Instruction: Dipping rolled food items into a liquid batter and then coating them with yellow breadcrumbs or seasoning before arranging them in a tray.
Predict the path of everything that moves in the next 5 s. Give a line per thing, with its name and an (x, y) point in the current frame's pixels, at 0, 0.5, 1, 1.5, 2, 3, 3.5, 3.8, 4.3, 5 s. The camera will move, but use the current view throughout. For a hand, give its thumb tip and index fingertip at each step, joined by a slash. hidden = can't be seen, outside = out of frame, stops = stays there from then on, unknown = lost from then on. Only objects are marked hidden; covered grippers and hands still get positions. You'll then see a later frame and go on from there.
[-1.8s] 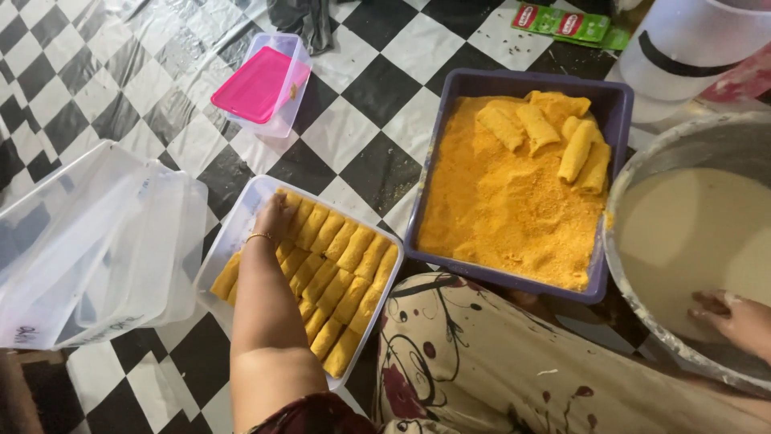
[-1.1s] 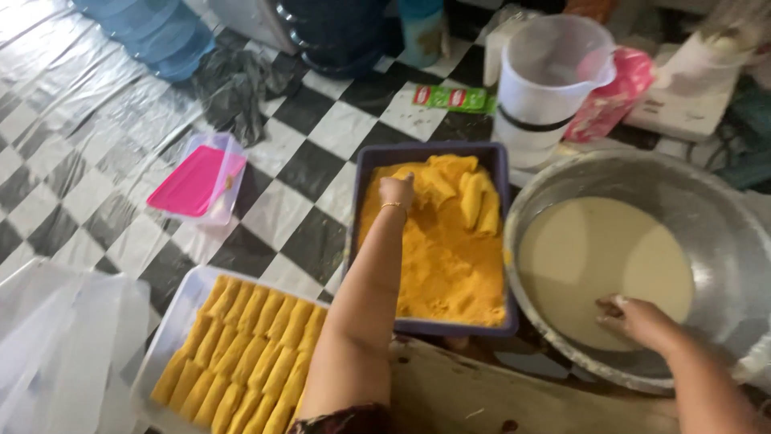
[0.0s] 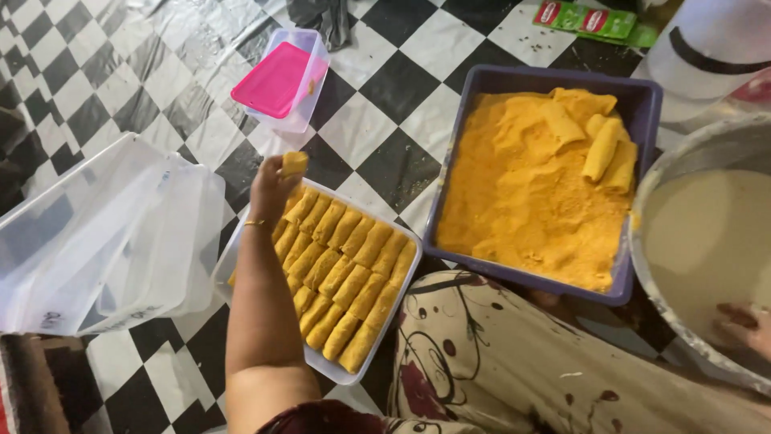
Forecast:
yellow breaded roll: (290, 166) (282, 187) (292, 193) (300, 214) stops
yellow breaded roll: (561, 124) (561, 124) (561, 124) (561, 124) (564, 127) (569, 132) (513, 175) (505, 170) (367, 255) (386, 260)
left hand: (298, 181)/(292, 162) (286, 194)/(281, 180) (296, 187)/(285, 187) (472, 124)/(481, 107) (615, 117)/(594, 120) (599, 124)/(581, 106) (522, 195)/(510, 173) (515, 184)/(509, 181) (375, 272)/(372, 271) (413, 284)/(410, 267)
right hand: (715, 324)/(719, 307) (721, 331)/(724, 312) (717, 324)/(718, 305) (703, 312)/(709, 296) (701, 305)/(699, 289) (706, 311)/(706, 298) (703, 312)/(703, 293) (700, 312)/(700, 295) (703, 304)/(706, 287) (702, 306)/(708, 290)

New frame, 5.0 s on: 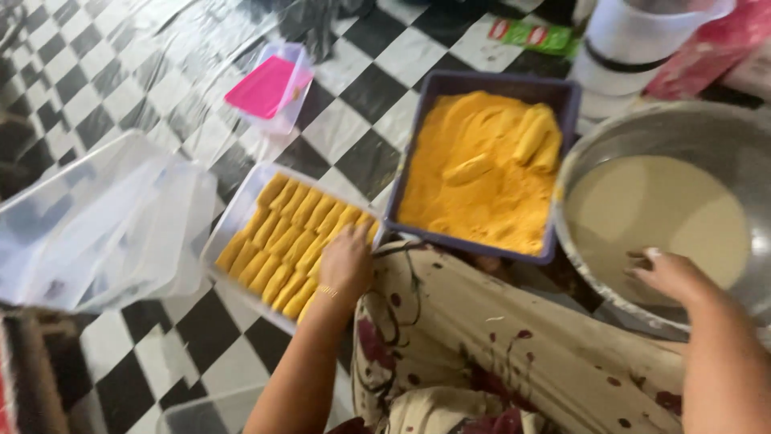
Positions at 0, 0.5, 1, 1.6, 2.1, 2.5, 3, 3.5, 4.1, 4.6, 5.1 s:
yellow breaded roll: (469, 170) (467, 158) (416, 162) (306, 284) (325, 309) stops
yellow breaded roll: hidden hidden hidden hidden hidden hidden hidden (473, 171) (479, 176) (449, 152) (358, 187)
left hand: (370, 248)/(369, 234) (464, 172)/(463, 163) (431, 173)/(430, 170) (309, 297)/(309, 272) (336, 280)/(313, 262) (542, 114)/(543, 113) (546, 122)/(533, 119) (529, 129)/(517, 144) (476, 184)/(468, 170) (440, 165)/(431, 152) (356, 195)/(351, 178)
right hand: (632, 274)/(639, 261) (629, 271)/(635, 256) (628, 273)/(633, 259) (635, 273)/(641, 261) (640, 275)/(646, 260) (627, 266)/(632, 252) (628, 261)/(630, 247) (630, 263)/(629, 247) (625, 266)/(626, 252) (604, 256)/(617, 247) (645, 255)/(646, 240)

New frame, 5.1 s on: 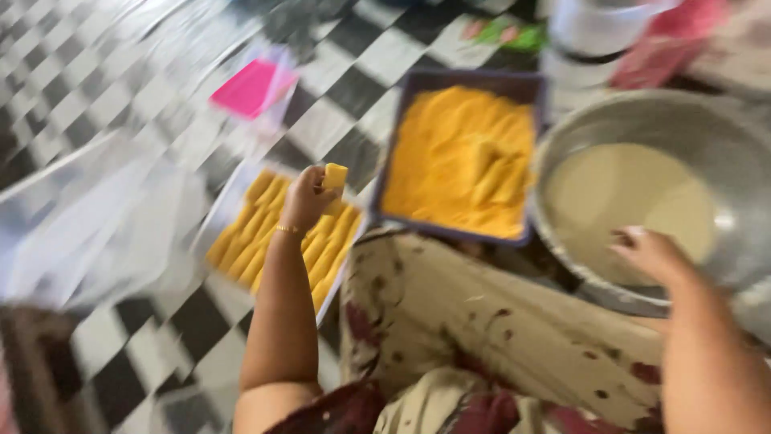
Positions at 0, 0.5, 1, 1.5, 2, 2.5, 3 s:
yellow breaded roll: (334, 183) (284, 281) (291, 298) stops
yellow breaded roll: (477, 160) (477, 160) (477, 160) (470, 146) (411, 142) (266, 267) hidden
left hand: (335, 192)/(330, 175) (290, 283)/(285, 274) (399, 198)/(398, 186) (474, 152)/(468, 150) (409, 162)/(403, 143) (253, 257)/(247, 264) (314, 241)/(296, 232)
right hand: (617, 247)/(619, 233) (616, 257)/(623, 245) (608, 254)/(612, 239) (605, 257)/(609, 244) (615, 260)/(619, 246) (610, 261)/(621, 249) (608, 255)/(613, 241)

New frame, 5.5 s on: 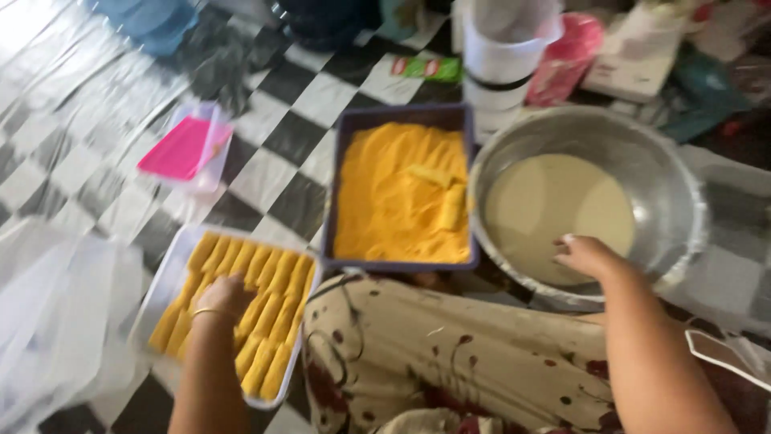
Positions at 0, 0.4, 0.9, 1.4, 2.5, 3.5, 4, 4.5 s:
yellow breaded roll: (430, 176) (438, 178) (426, 206) (299, 220) hidden (218, 332) stops
yellow breaded roll: (452, 207) (452, 207) (452, 207) (452, 207) (452, 207) (439, 195) (207, 270) (198, 317)
left hand: (258, 295)/(246, 285) (433, 189)/(439, 165) (422, 218)/(421, 197) (298, 239)/(296, 215) (242, 283)/(232, 278) (437, 205)/(431, 185) (203, 272)/(202, 261) (199, 312)/(203, 318)
right hand: (559, 259)/(564, 246) (561, 253)/(564, 242) (563, 254)/(564, 242) (571, 261)/(567, 246) (562, 260)/(564, 247) (563, 263)/(562, 249) (576, 247)/(576, 235) (574, 255)/(575, 243)

